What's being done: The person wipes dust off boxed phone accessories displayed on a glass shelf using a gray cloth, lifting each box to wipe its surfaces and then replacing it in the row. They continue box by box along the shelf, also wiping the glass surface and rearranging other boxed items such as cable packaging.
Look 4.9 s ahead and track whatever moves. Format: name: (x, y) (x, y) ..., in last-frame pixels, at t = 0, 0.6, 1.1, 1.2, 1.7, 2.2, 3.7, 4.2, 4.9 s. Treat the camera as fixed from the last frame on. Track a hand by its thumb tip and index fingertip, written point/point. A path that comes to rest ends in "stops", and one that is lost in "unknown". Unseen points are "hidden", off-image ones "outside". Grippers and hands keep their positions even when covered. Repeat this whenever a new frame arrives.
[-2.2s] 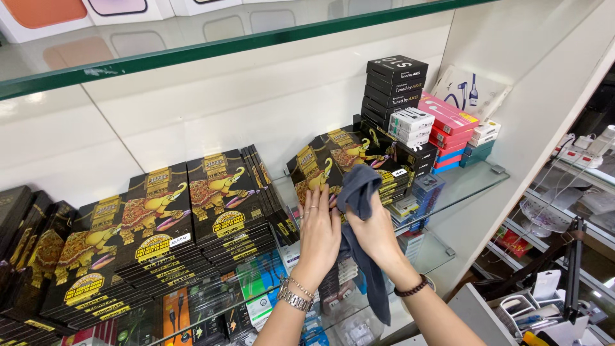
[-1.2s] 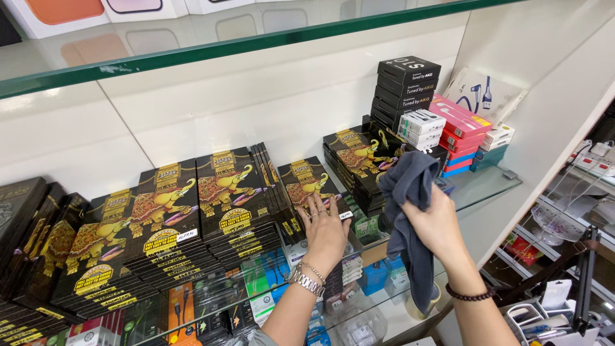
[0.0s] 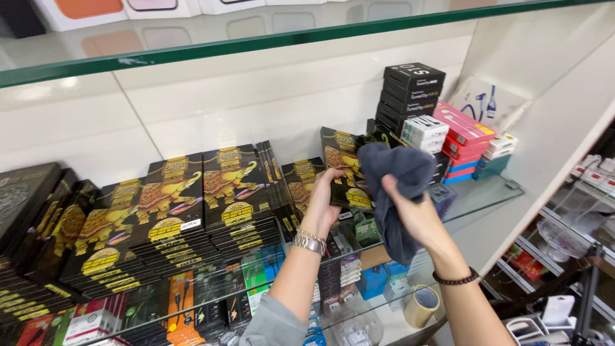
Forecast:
gray cloth: (396, 185) (331, 191) (322, 145) (311, 147) (361, 154) (389, 210) (352, 215) (423, 219) (421, 219)
black and gold screen protector boxes: (348, 171) (308, 173) (307, 210) (303, 205) (316, 203) (353, 201) (300, 190) stops
black and gold screen protector boxes: hidden (359, 175) (359, 175) (359, 175) (359, 175) (359, 175) (359, 175) (359, 175) (350, 192)
left hand: (338, 166)/(339, 165) (308, 170)/(296, 168) (314, 194)/(302, 174) (309, 186)/(299, 171) (310, 184)/(310, 176) (342, 177)/(336, 169) (330, 197)/(321, 182) (385, 203)/(383, 180) (334, 173)/(347, 172)
right hand: (386, 181)/(384, 175) (309, 187)/(308, 155) (299, 134)/(307, 118) (291, 147)/(297, 123) (354, 140)/(341, 143) (386, 176)/(366, 171) (348, 203)/(353, 195) (428, 198)/(420, 194) (399, 212)/(403, 203)

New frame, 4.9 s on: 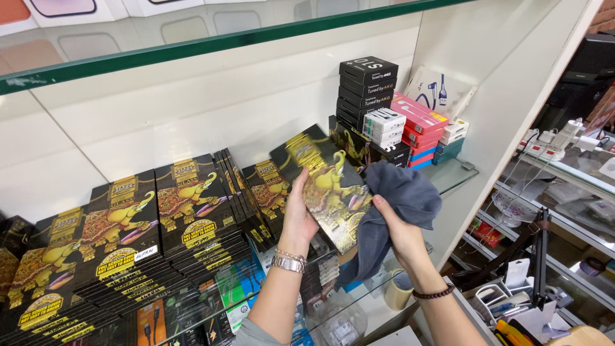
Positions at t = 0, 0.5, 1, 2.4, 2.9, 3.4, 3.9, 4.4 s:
gray cloth: (396, 204) (357, 193) (375, 178) (384, 195) (416, 219) (390, 219) (380, 232) (371, 197)
black and gold screen protector boxes: (325, 186) (343, 231) (339, 231) (276, 188) (280, 194) stops
black and gold screen protector boxes: hidden (325, 168) (325, 168) (325, 168) (325, 168) (363, 186) (336, 191) (359, 247)
left hand: (305, 169)/(318, 167) (327, 199)/(337, 193) (335, 204)/(339, 199) (321, 210)/(307, 188) (362, 205)/(355, 173) (365, 224)/(363, 203) (308, 177)/(325, 174) (336, 219)/(341, 215)
right hand: (375, 200)/(377, 191) (346, 176)/(349, 143) (371, 148)/(369, 142) (376, 166)/(389, 160) (424, 191)/(415, 189) (384, 200)/(380, 195) (349, 248)/(353, 216) (356, 179)/(371, 144)

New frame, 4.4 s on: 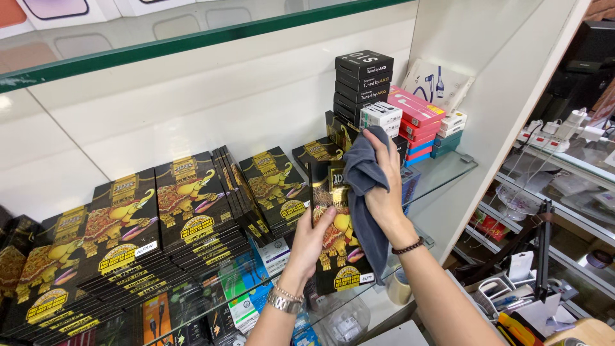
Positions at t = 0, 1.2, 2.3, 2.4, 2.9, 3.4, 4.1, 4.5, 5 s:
gray cloth: (365, 187) (323, 163) (359, 208) (364, 205) (325, 203) (398, 189) (395, 209) (407, 230) (346, 207)
black and gold screen protector boxes: (338, 229) (319, 226) (293, 181) (296, 179) (269, 176) (275, 177) stops
black and gold screen protector boxes: (319, 156) (319, 156) (319, 156) (319, 156) (319, 156) (319, 156) (336, 167) (352, 180) (326, 184)
left hand: (332, 210)/(338, 207) (316, 200)/(318, 199) (290, 167)/(276, 155) (295, 163)/(249, 147) (306, 193)/(293, 178) (315, 205)/(290, 182) (349, 205)/(354, 179) (351, 194)/(306, 170) (292, 183)/(327, 178)
right hand: (350, 169)/(364, 134) (310, 159)/(307, 128) (338, 200)/(335, 191) (345, 197)/(341, 187) (304, 177)/(316, 157) (383, 167)/(395, 155) (398, 181)/(389, 180) (404, 202)/(389, 197) (314, 228)/(313, 177)

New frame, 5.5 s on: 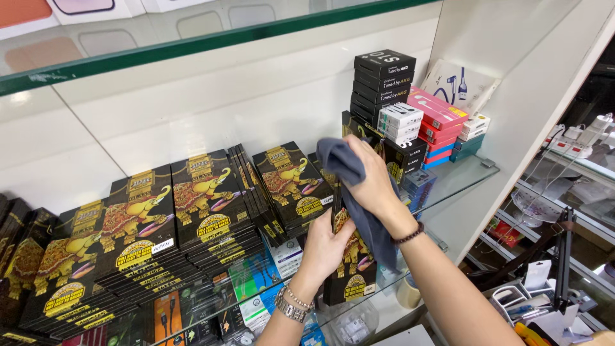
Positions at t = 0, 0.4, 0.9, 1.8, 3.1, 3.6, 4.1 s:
gray cloth: (354, 187) (373, 192) (363, 203) (426, 202) (425, 207) (414, 209) (406, 164)
black and gold screen protector boxes: (352, 240) (338, 219) (302, 171) (291, 179) stops
black and gold screen protector boxes: hidden hidden hidden (343, 171) (370, 181) (348, 175) (366, 230)
left hand: (353, 218)/(349, 208) (340, 211)/(338, 211) (332, 183)/(312, 158) (381, 204)/(372, 176) (388, 222)/(376, 194) (342, 169)/(346, 159) (361, 211)/(362, 203)
right hand: (338, 166)/(343, 145) (369, 151)/(368, 146) (343, 169)/(342, 161) (427, 170)/(425, 166) (407, 193)/(404, 185) (383, 217)/(400, 183) (390, 151)/(396, 124)

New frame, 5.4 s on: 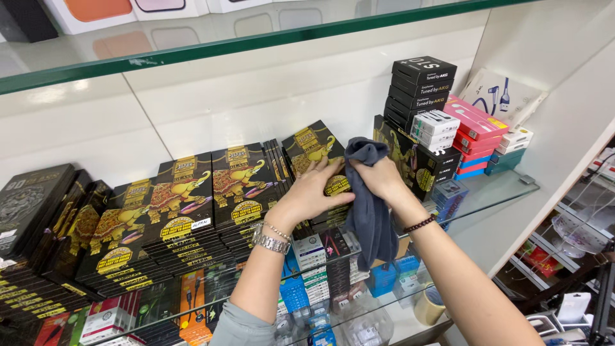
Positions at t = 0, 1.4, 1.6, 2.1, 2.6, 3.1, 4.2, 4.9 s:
gray cloth: (369, 197) (444, 199) (443, 234) (450, 224) (448, 189) (407, 181) (396, 197) (387, 160)
black and gold screen protector boxes: (321, 163) (328, 185) stops
black and gold screen protector boxes: (404, 154) (401, 160) (397, 171) (407, 206) (408, 221) (325, 147) (303, 158) (297, 159)
left hand: (349, 196)/(336, 160) (404, 184)/(378, 179) (391, 176)/(396, 169) (389, 184)/(409, 188) (417, 219)/(411, 218) (312, 131)/(295, 125) (309, 142)/(308, 127) (413, 207)/(391, 167)
right hand: (349, 158)/(353, 153) (434, 172)/(444, 171) (449, 202)/(443, 197) (406, 213)/(409, 176) (427, 156)/(430, 149) (392, 136)/(396, 121) (366, 174)/(376, 145) (347, 167)/(345, 158)

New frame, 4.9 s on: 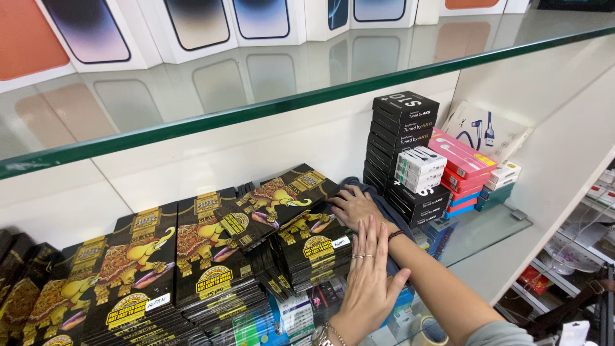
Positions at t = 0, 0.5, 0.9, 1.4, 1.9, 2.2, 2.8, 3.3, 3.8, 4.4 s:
gray cloth: (373, 200) (377, 227) (397, 252) (396, 244) (433, 271) (460, 257) (457, 266) (457, 269) (438, 280) (430, 248)
short stack of black and white boxes: (420, 185) (420, 185) (420, 185) (420, 185) (420, 185) (420, 185) (425, 192) (419, 193) (385, 204) (371, 211)
left hand: (406, 267)/(378, 219) (407, 273)/(381, 227) (403, 272)/(377, 227) (404, 274)/(381, 227) (400, 269)/(377, 229) (401, 267)/(373, 229) (425, 186)/(391, 193) (419, 191)/(401, 190) (375, 208)/(365, 206) (375, 221)/(339, 212)
right hand: (330, 210)/(328, 198) (351, 241)/(342, 224) (359, 257)/(354, 234) (346, 237)/(340, 223) (399, 274)/(398, 264) (430, 251)/(434, 249) (440, 232)/(438, 221) (439, 231)/(437, 220) (423, 248)/(409, 230) (419, 218)/(416, 192)

